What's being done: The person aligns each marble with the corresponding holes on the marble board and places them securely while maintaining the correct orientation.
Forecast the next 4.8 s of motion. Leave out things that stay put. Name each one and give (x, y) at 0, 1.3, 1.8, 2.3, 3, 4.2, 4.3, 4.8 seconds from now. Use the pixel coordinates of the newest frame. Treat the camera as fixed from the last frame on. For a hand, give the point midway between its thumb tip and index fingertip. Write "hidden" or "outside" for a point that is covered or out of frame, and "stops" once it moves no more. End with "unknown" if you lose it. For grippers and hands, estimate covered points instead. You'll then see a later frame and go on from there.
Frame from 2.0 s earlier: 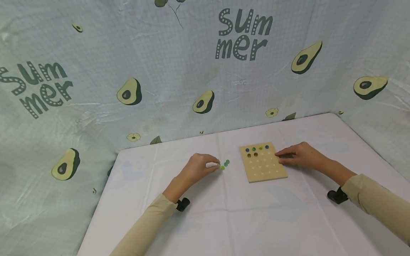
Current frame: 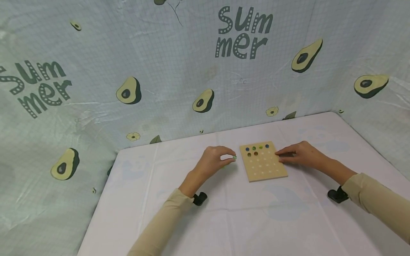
green glass marble: (234, 157) (254, 146) (258, 145) (261, 147) (263, 150) stops
left hand: (232, 158) (252, 146) (256, 146) (259, 147) (260, 150) (260, 151) (260, 151) (261, 147)

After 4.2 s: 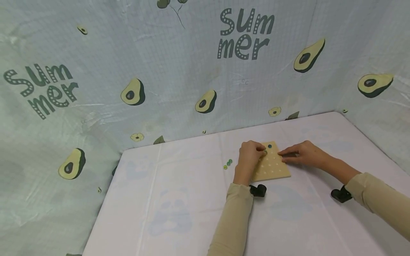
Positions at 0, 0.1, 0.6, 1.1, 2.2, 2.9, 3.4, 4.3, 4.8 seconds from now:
left hand: (263, 151) (263, 151) (264, 147) (242, 140) (220, 167) stops

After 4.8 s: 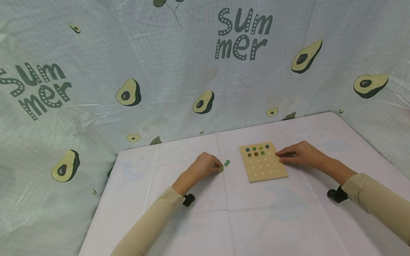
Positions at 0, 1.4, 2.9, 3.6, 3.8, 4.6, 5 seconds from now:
yellow-green glass marble: (222, 169) (228, 161) (249, 155) (260, 150) (261, 150) (267, 149) (268, 149)
left hand: (219, 169) (225, 162) (246, 156) (257, 151) (259, 150) (264, 150) (265, 149)

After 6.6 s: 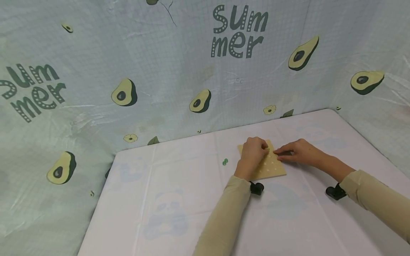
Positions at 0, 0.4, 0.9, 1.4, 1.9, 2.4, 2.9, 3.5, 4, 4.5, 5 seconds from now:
left hand: (264, 150) (264, 150) (265, 151) (263, 147) (236, 147) (220, 161) (222, 164) (221, 165) (221, 165) (221, 165) (221, 160)

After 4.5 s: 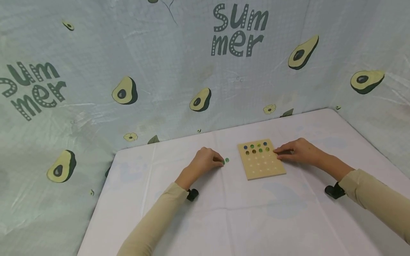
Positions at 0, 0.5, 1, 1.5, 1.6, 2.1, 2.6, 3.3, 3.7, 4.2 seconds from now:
green glass marble: (224, 163) (224, 158) (229, 155) (237, 152) (239, 152) (244, 150) (249, 152) (249, 156) stops
left hand: (221, 164) (221, 159) (226, 156) (234, 153) (236, 154) (241, 151) (246, 152) (246, 158) stops

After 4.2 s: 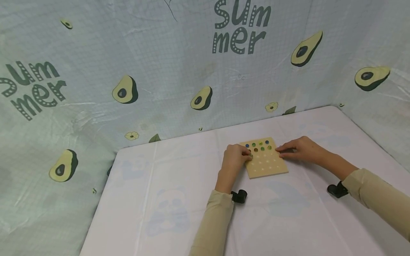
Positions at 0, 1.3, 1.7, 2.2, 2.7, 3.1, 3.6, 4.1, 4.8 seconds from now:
green glass marble: (228, 158) (228, 158) (229, 158) (229, 157) (230, 158) (230, 158) (230, 158) (232, 155) (235, 152)
left hand: (249, 156) (226, 155) (226, 161) (226, 159) (228, 159) (227, 159) (228, 158) (229, 157) (234, 153)

